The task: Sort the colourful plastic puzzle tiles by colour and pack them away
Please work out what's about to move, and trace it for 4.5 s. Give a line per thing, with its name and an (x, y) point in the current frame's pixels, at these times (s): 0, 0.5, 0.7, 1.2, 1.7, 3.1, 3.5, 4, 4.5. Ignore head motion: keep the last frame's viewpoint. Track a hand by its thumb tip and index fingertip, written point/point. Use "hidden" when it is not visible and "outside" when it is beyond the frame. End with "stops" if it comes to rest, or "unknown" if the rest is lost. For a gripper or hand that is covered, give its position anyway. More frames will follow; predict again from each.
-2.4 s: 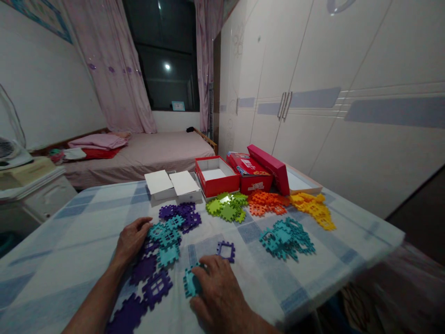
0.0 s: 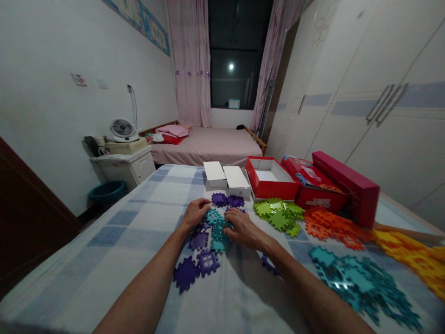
bunch of teal puzzle tiles: (220, 228) (223, 226) (221, 237) (220, 241) (217, 214) (356, 277) stops
purple square frame tile: (271, 264) (271, 264) (271, 264) (271, 264) (271, 264) (271, 264) (271, 259) (261, 253) (260, 254)
pile of purple puzzle tiles: (197, 257) (197, 257) (197, 257) (197, 257) (197, 257) (197, 257) (197, 257) (209, 251) (235, 242)
left hand: (210, 206)/(212, 204) (210, 206)/(213, 204) (210, 206)/(212, 204) (210, 205)/(212, 203) (212, 202)/(214, 201) (208, 202)/(207, 199) (208, 201)/(209, 200) (209, 238)/(206, 221) (227, 202)/(225, 195)
right hand: (226, 230)/(225, 228) (232, 224)/(231, 225) (229, 240)/(223, 233) (230, 246)/(218, 228) (221, 214)/(220, 211) unknown

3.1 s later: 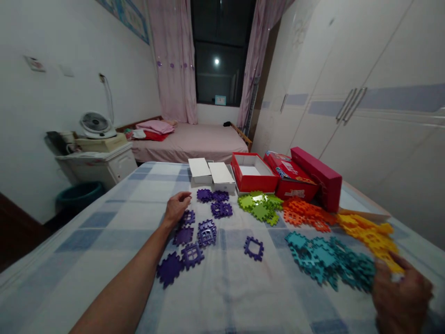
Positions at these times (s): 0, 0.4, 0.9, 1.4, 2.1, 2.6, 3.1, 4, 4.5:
purple square frame tile: (254, 248) (253, 247) (244, 242) stops
pile of purple puzzle tiles: (188, 247) (188, 247) (195, 246) (220, 234) (221, 235) (221, 235) (215, 227) stops
bunch of yellow puzzle tiles: (359, 227) (359, 227) (359, 227) (359, 227) (359, 227) (359, 227) (360, 227) (366, 225) (398, 215)
left hand: (192, 198)/(192, 195) (192, 197)/(194, 196) (193, 233)/(191, 217) (211, 197)/(210, 190) (231, 200)/(232, 195) (226, 196)/(226, 196) (210, 192)/(209, 195) stops

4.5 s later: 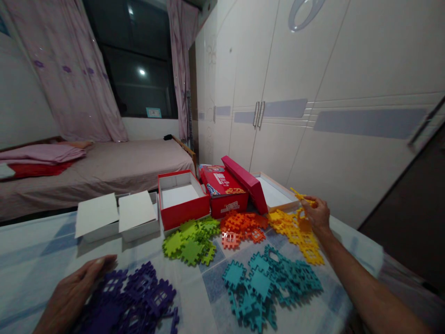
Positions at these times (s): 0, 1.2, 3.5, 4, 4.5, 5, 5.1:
bunch of yellow puzzle tiles: (303, 201) (270, 198) stops
bunch of yellow puzzle tiles: (280, 221) (279, 218) (276, 198) (275, 203) (275, 203) hidden hidden
yellow puzzle tile: hidden hidden (276, 212) (273, 216) (270, 219) (282, 214) (282, 194)
right hand: (303, 199)/(304, 198) (275, 215)/(278, 209) (279, 188)/(279, 193) unknown

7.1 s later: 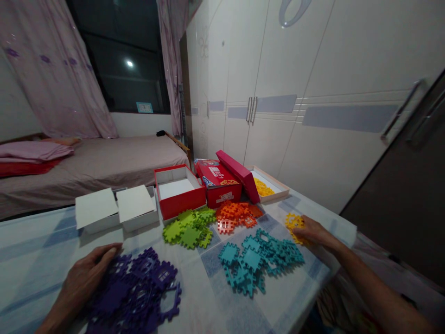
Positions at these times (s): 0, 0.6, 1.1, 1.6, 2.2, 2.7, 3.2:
small bunch of yellow puzzle tiles: (297, 227) (265, 188) stops
right hand: (294, 229)/(298, 227) (274, 174)/(278, 176) (289, 201)/(289, 199) stops

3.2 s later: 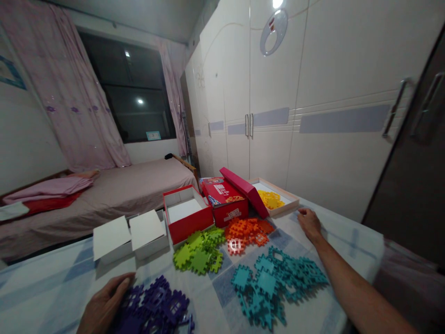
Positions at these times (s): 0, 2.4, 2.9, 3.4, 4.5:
magenta box lid: (245, 189) (268, 189) hidden hidden (280, 197)
right hand: (300, 215)/(299, 211) (285, 192)/(284, 198) unknown

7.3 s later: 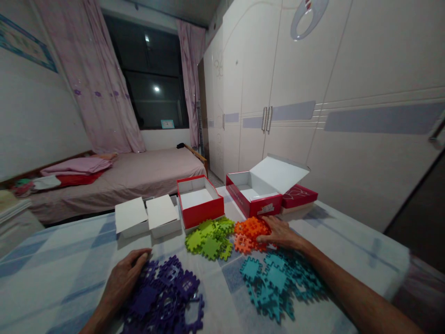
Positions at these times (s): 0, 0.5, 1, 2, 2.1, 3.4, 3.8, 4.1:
bunch of orange puzzle tiles: (255, 231) (260, 226) (263, 197) (248, 197) stops
small bunch of orange puzzle tiles: hidden hidden (272, 228) (269, 225) (269, 224) (251, 196) stops
orange puzzle tile: hidden hidden (277, 240) (277, 240) (277, 240) (277, 240) (277, 234) (272, 255)
right hand: (258, 236)/(259, 217) (263, 225)/(259, 213) (263, 192)/(263, 188) unknown

